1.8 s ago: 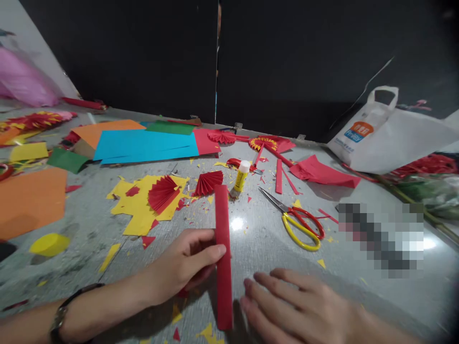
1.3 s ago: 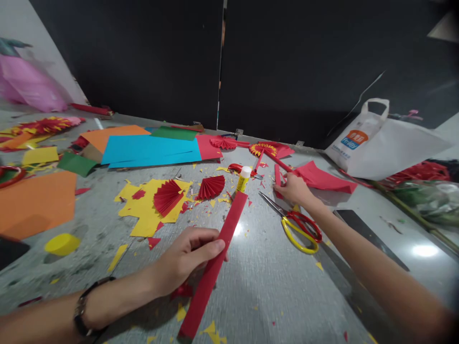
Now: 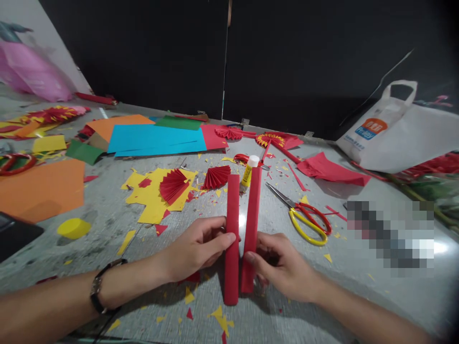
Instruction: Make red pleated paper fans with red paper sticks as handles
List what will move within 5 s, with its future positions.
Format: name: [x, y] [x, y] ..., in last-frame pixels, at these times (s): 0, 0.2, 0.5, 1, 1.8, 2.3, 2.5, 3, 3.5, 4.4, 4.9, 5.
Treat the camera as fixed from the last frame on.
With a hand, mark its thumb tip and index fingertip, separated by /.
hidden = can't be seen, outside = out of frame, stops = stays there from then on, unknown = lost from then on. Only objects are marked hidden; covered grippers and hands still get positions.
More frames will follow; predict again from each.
red paper stick: [232, 239] [232, 240] [231, 248] [230, 264] [224, 240] [251, 219] [251, 220] [250, 220] stops
red paper stick: [252, 229] [245, 237] [238, 248] [238, 264] [248, 243] [262, 220] stops
left hand: [241, 236]/[237, 245] [242, 238]/[237, 249] [246, 261]/[234, 260] [247, 275]/[230, 279] [248, 265]/[249, 263] [238, 295]/[256, 242] [239, 295]/[257, 243] [240, 290]/[253, 243] [240, 286]/[251, 243] [239, 285]/[254, 246] [236, 287]/[254, 248] [234, 288]/[254, 249]
right hand: [242, 257]/[245, 267] [240, 265]/[249, 274] [235, 289]/[249, 295] [247, 244]/[254, 261] [235, 286]/[232, 249] [247, 247]/[250, 246] [247, 247]/[249, 247] [248, 247]/[247, 246] [248, 248]/[246, 247] stops

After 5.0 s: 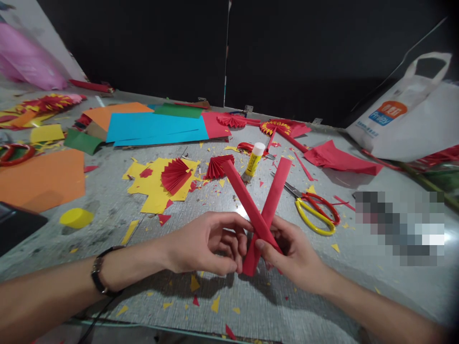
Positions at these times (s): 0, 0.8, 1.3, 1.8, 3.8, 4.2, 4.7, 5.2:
left hand: [239, 278]/[259, 239] [231, 278]/[260, 241] [234, 281]/[265, 241] [246, 295]/[264, 239] unknown

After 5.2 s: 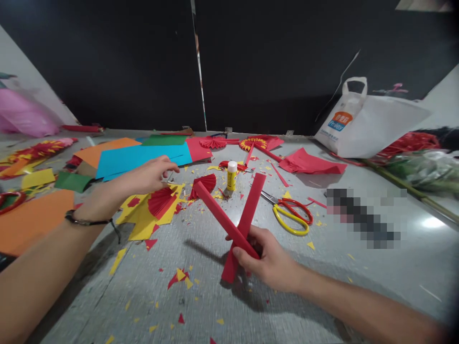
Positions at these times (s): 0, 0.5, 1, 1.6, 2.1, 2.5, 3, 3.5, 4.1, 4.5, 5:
red paper stick: [227, 225] [224, 233] [259, 248] stops
red paper stick: [245, 225] [242, 231] [265, 249] [243, 238] [222, 227] stops
large red pleated paper fan: [161, 202] [164, 198] [191, 198] [228, 223] [221, 243] [210, 250] [204, 253] [203, 257] [207, 250] [205, 253] [200, 259]
small red pleated paper fan: [205, 184] [205, 184] [205, 184] [205, 184] [205, 184] [205, 184] [205, 184] [207, 195] stops
yellow glue stick: [232, 177] [232, 177] [232, 177] [232, 177] [232, 177] [232, 177] [218, 173] [209, 186] [262, 226] [252, 235] [247, 238]
left hand: [167, 179]/[176, 176] [178, 197]/[173, 196] [194, 202]/[202, 202] [226, 247]/[242, 252] [232, 240]/[229, 233] [230, 246]/[227, 238] [222, 246]/[224, 238] [222, 252]/[225, 242] [223, 244]/[226, 238] [223, 246]/[222, 243] [218, 241]/[212, 245]
right hand: [230, 254]/[234, 251] [236, 264]/[234, 258] [280, 256]/[279, 251] [235, 245]/[238, 224] [231, 245]/[237, 240] [241, 201]/[243, 198] [206, 179]/[211, 177] [204, 194]/[206, 186] [253, 226]/[252, 222] [246, 237]/[239, 221] [245, 243]/[238, 227]

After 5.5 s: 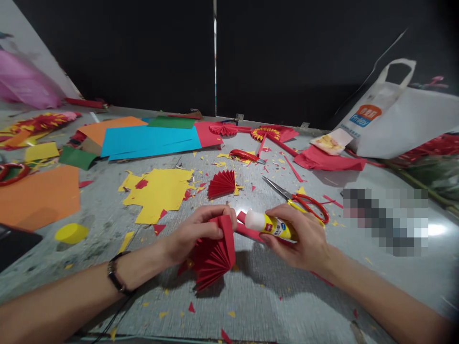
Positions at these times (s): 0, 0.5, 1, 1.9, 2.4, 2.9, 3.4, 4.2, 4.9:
large red pleated paper fan: [214, 252] [212, 259] stops
yellow glue stick: [270, 226] [266, 234] [265, 239] [265, 236] [265, 242] [262, 246] [262, 244] [264, 240] [261, 248]
left hand: [225, 237]/[224, 234] [236, 231]/[230, 236] [241, 234]/[233, 243] [239, 233]/[233, 247] [240, 233]/[232, 247] [238, 229]/[235, 243] [237, 230]/[232, 244] [238, 233]/[234, 249] [238, 230]/[231, 245]
right hand: [264, 233]/[266, 218] [257, 247]/[252, 225] [257, 249]/[252, 231] [257, 245]/[250, 224] [256, 251]/[251, 234] [253, 252]/[248, 233] [254, 248]/[253, 233] [255, 244]/[255, 230] [254, 252]/[251, 237]

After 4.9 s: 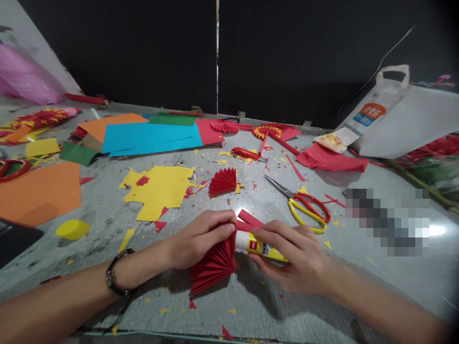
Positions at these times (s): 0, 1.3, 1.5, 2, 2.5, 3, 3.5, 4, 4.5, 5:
large red pleated paper fan: [214, 260] [223, 201] [230, 205] [231, 206] [233, 203] [235, 202] [236, 202] stops
yellow glue stick: [263, 247] [280, 217] [273, 219] [269, 225] [268, 227] [269, 230] [268, 234] [268, 238] [266, 242] [265, 241]
left hand: [240, 229]/[232, 244] [217, 214]/[222, 222] [223, 210]/[224, 216] [228, 216]/[242, 209] [232, 222]/[251, 206] [239, 243]/[256, 202] [241, 251]/[257, 200] [240, 257]/[258, 202] [241, 262]/[258, 201] [243, 266]/[258, 200]
right hand: [256, 251]/[252, 235] [276, 225]/[286, 208] [271, 226]/[271, 210] [270, 226]/[260, 215] [268, 227]/[258, 216] [269, 231]/[258, 218] [268, 235]/[257, 222] [267, 238]/[257, 224] [268, 243]/[254, 230] [268, 243]/[253, 230]

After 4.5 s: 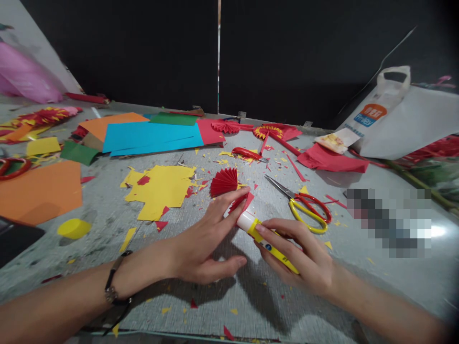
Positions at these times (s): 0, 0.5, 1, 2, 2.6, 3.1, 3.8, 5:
yellow glue stick: [268, 242] [267, 241] [267, 240] [269, 235] [271, 234] [267, 229] [265, 233] [269, 228]
left hand: [243, 262]/[260, 201] [245, 265]/[260, 200] [245, 266]/[258, 201] [242, 268]/[260, 206] [243, 270]/[262, 204] [243, 252]/[257, 205] [237, 229]/[251, 209] [227, 203]/[229, 181]
right hand: [270, 243]/[257, 230] [269, 243]/[255, 230] [269, 243]/[257, 231] [271, 236]/[261, 225] [271, 237]/[262, 224] [270, 232]/[261, 221] [270, 233]/[258, 224] [270, 228]/[261, 219]

